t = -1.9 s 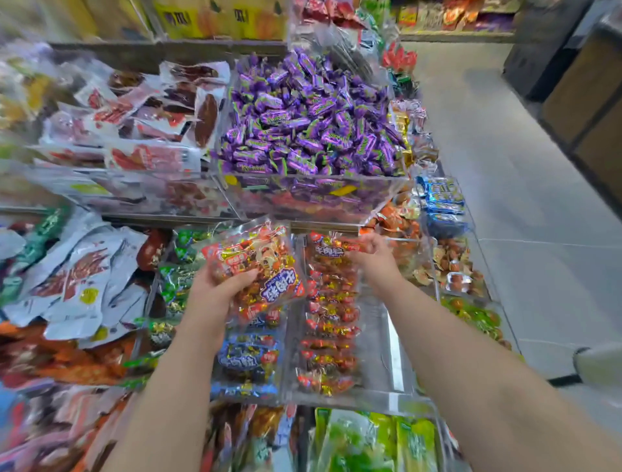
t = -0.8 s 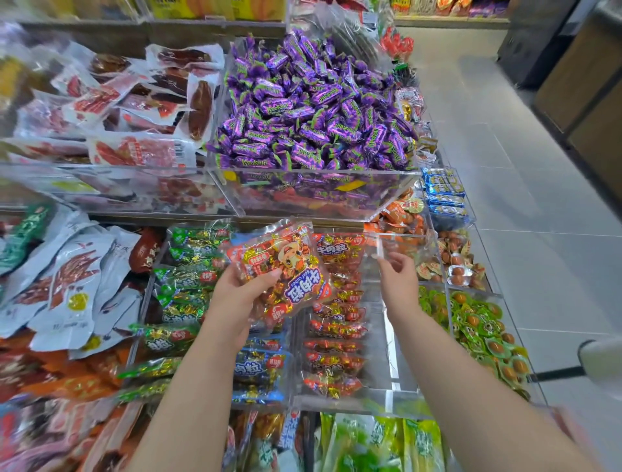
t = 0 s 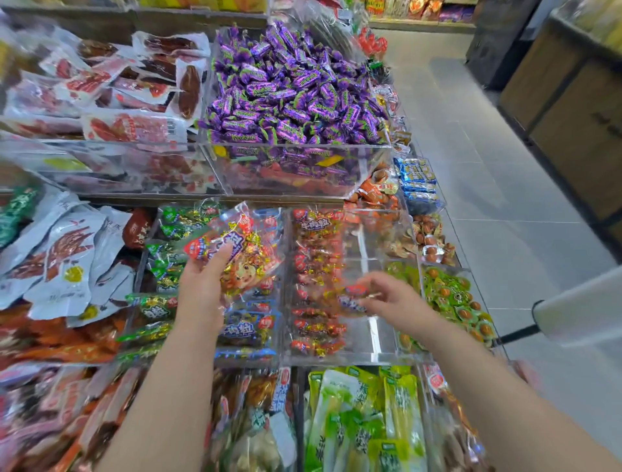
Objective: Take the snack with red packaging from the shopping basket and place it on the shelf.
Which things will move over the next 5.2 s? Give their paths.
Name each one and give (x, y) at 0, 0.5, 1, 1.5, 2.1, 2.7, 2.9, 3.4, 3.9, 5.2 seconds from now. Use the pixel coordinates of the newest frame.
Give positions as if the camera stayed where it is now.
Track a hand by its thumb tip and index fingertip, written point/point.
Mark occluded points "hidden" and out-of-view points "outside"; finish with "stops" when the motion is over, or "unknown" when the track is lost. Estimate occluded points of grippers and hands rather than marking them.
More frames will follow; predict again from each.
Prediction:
red beef snack packet: (335, 297) (317, 314) (312, 314) (319, 316) (319, 316) (319, 316) (319, 316) (319, 316) (319, 316) hidden
red beef snack packet: (236, 253) (242, 261) (248, 260) (255, 256) (254, 257) (286, 254) (315, 269) (318, 233) (320, 234) hidden
left hand: (230, 246)/(226, 240) (240, 250)/(233, 243) (246, 253)/(240, 245) (253, 250)/(248, 241) (250, 248)/(245, 241) (274, 247)/(278, 239) (312, 258)/(307, 251) (294, 275)/(278, 257) (291, 273)/(277, 261) outside
right hand: (358, 304)/(350, 291) (335, 311)/(320, 302) (317, 321)/(307, 306) (337, 293)/(348, 297) (354, 264)/(345, 281) (325, 247)/(322, 235) (326, 276)/(329, 257) (325, 236)/(341, 220) (323, 237)/(350, 220) outside

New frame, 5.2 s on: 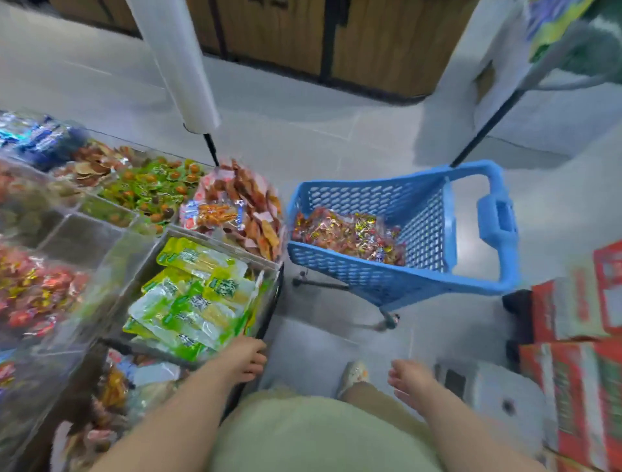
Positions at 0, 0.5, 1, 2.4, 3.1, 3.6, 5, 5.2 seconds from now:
red beef snack packet: hidden hidden hidden hidden hidden hidden (373, 221) (375, 205)
red beef snack packet: hidden hidden hidden hidden (368, 242) (375, 222) (332, 216) (328, 204)
left hand: (263, 348)/(263, 350) (330, 318)/(335, 326) (322, 242)/(324, 245) (334, 229)/(333, 232) (331, 213)/(329, 211) (333, 217)/(330, 217) (327, 205)/(323, 209) (323, 194)/(320, 196)
right hand: (393, 370)/(394, 372) (445, 338)/(447, 336) (402, 253)/(399, 255) (374, 236)/(376, 233) (376, 243)/(380, 235) (374, 219)/(386, 226) (375, 216)/(384, 224) (374, 201)/(384, 208)

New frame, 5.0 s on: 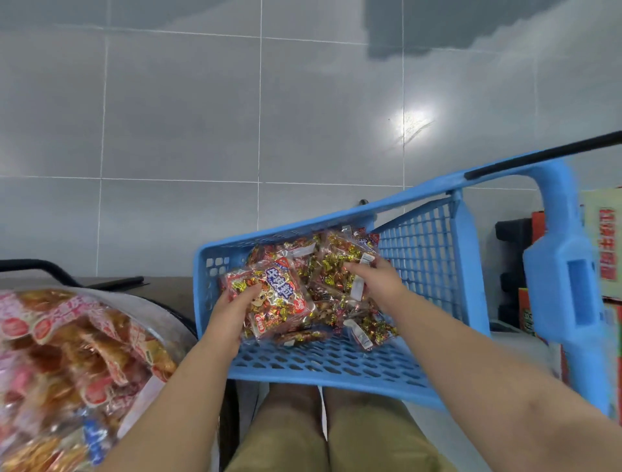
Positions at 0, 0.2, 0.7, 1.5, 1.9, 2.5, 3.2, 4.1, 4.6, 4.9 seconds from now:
red beef snack packet: (342, 265) (343, 269) outside hidden hidden outside outside hidden hidden hidden
red beef snack packet: (275, 297) (258, 318) outside hidden hidden hidden hidden hidden hidden hidden
left hand: (261, 286)/(257, 281) (246, 292)/(242, 289) (119, 438)/(118, 401) outside unknown
right hand: (343, 264)/(359, 255) (340, 273)/(356, 252) (233, 455)/(176, 423) outside outside outside outside unknown

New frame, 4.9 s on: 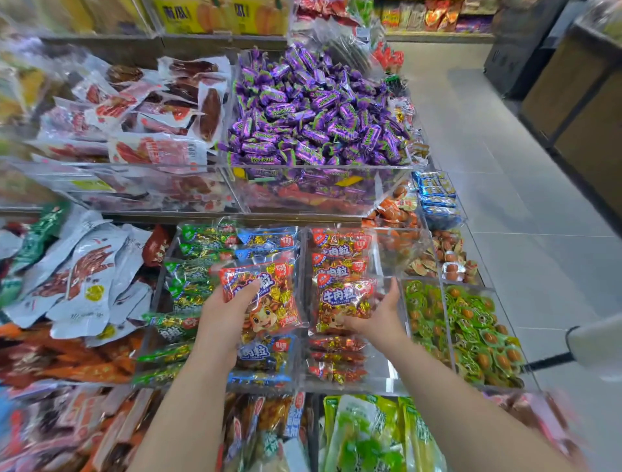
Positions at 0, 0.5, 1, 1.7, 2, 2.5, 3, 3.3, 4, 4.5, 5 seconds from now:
red beef snack packet: (344, 304) (337, 278) (336, 277) (337, 284) (336, 277) (341, 274) (341, 274) (341, 274) (341, 274) (341, 274) hidden
red beef snack packet: (260, 297) (266, 292) (265, 294) (266, 293) (269, 294) (281, 290) (353, 288) (338, 294) (339, 293) (336, 299) (336, 299)
left hand: (260, 279)/(256, 279) (263, 275)/(256, 272) (263, 278)/(257, 276) (263, 277)/(258, 275) (265, 277)/(259, 275) (278, 281)/(272, 277) (311, 290)/(304, 283) (308, 307)/(288, 286) (308, 307)/(290, 289) (308, 304)/(292, 281) (403, 467)/outside
right hand: (334, 317)/(389, 275) (325, 290)/(358, 258) (324, 282)/(361, 255) (328, 285)/(371, 250) (322, 281)/(366, 248) (360, 284)/(399, 269) (360, 305)/(368, 281) (334, 307)/(360, 277) (329, 311)/(375, 261) (371, 309)/(376, 294) outside

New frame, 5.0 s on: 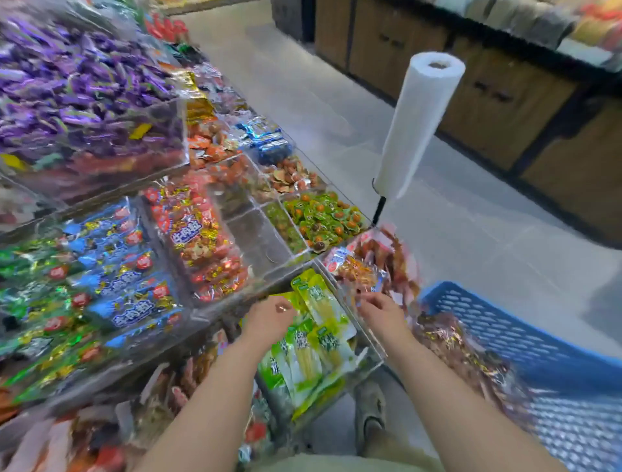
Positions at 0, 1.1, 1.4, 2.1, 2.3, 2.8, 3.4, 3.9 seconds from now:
red beef snack packet: hidden hidden hidden (450, 367) (438, 369) (498, 352) (448, 332) (445, 319)
left hand: (294, 310)/(294, 314) (451, 360)/(452, 366) (465, 311)/(472, 312) (447, 324)/(443, 330) (438, 328)/(435, 334) (471, 326)/(461, 331) (449, 329)/(446, 323) (447, 309)/(447, 306)
right hand: (357, 303)/(355, 300) (563, 461)/(567, 462) (562, 411)/(564, 409) (469, 378)/(475, 375) (450, 382)/(452, 376) (507, 352)/(503, 354) (451, 367)/(453, 357) (478, 373)/(475, 376)

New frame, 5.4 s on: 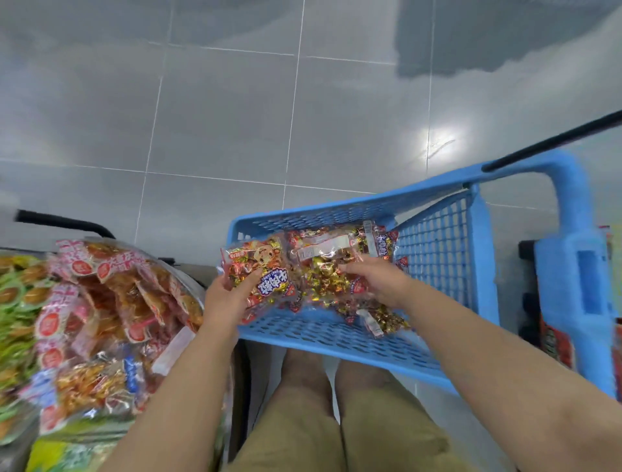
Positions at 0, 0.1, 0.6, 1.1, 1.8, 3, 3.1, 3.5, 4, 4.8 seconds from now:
red beef snack packet: (260, 274) (251, 281) outside outside outside outside outside outside outside outside
red beef snack packet: (326, 265) (324, 270) outside outside outside outside outside outside outside outside
left hand: (262, 270)/(255, 267) (254, 277)/(246, 272) outside/(48, 466) outside outside outside outside outside outside outside
right hand: (336, 265)/(340, 255) (333, 269)/(331, 257) outside/(11, 452) outside outside outside outside outside outside outside

